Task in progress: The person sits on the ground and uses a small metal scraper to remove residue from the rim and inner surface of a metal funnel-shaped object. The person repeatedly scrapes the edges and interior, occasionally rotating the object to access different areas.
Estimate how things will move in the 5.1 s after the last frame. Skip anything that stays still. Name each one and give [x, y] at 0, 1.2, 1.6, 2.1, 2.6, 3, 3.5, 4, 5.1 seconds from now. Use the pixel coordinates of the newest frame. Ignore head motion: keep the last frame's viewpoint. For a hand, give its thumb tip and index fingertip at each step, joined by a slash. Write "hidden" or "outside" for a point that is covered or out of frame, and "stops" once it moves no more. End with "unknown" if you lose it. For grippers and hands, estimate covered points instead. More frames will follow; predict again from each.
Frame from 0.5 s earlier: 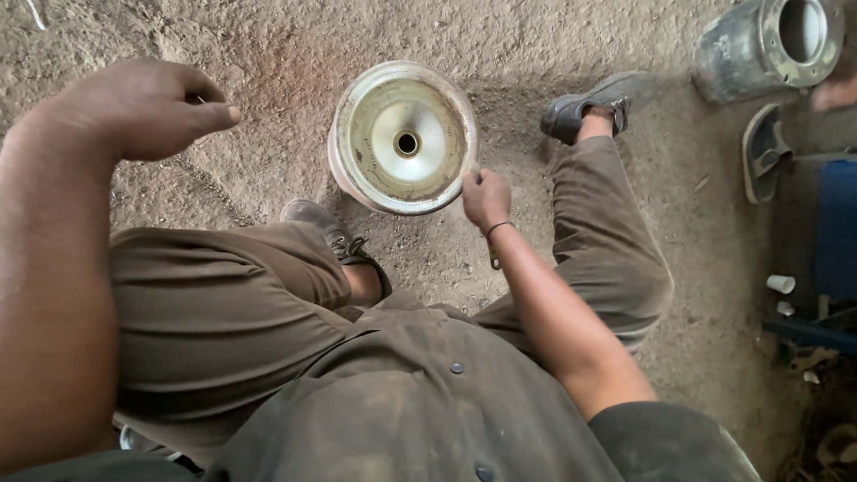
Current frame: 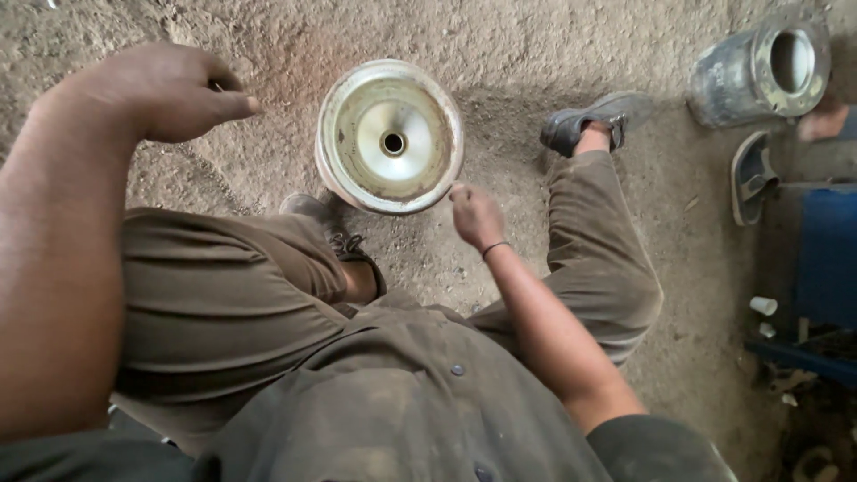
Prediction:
round metal canister with funnel-shaped top: [390, 137] [390, 137] [390, 137] [390, 137] [384, 149] stops
small metal scraper with yellow handle: [477, 222] [525, 158] [521, 159] [527, 163] [527, 158] [529, 161] [526, 166] [525, 169] [507, 172]
left hand: [255, 105]/[228, 89] [251, 98]/[227, 82] [252, 97]/[231, 84] [320, 147]/[313, 142] [345, 152]/[341, 107] [351, 129]/[337, 96] [356, 128]/[343, 95] [356, 128]/[344, 97] [343, 156]/[330, 102]
right hand: [457, 185]/[453, 195] [472, 148]/[473, 152] [469, 157]/[471, 161] [473, 153]/[475, 158] [475, 156]/[473, 158] [477, 153]/[474, 157] [470, 162]/[477, 177] [469, 154]/[478, 169] [461, 151]/[456, 156]

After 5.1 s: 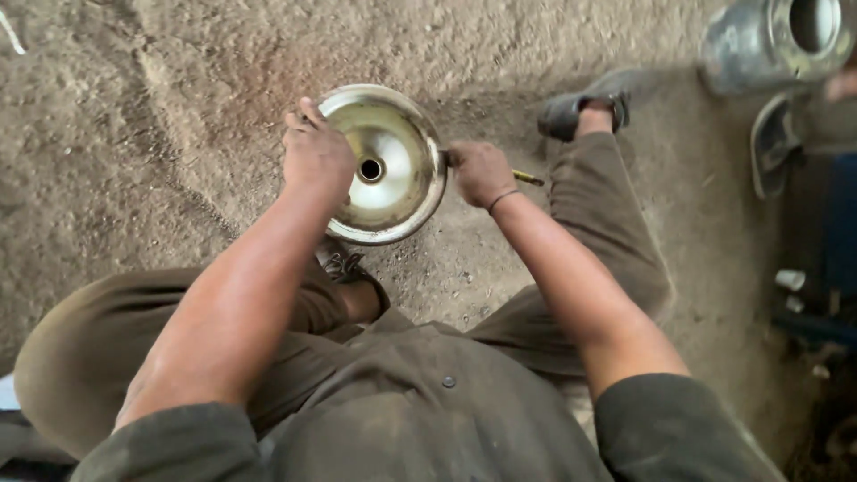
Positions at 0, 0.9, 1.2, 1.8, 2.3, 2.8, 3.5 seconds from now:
round metal canister with funnel-shaped top: [371, 165] [372, 166] [371, 167] [371, 167] [429, 216] [463, 254] [406, 180]
small metal scraper with yellow handle: [502, 171] [478, 223] [457, 232] [443, 246] [525, 231] [523, 237] [492, 228]
left hand: [332, 170]/[313, 116] [335, 204]/[310, 114] [335, 201]/[311, 113] [359, 165]/[310, 109] [455, 243]/[443, 234] [456, 236]/[448, 193] [354, 116]/[339, 123]
right hand: [453, 154]/[448, 159] [443, 195]/[440, 197] [432, 207]/[433, 211] [420, 222]/[417, 220] [525, 166]/[529, 172] [517, 195]/[523, 202] [476, 178]/[477, 173]

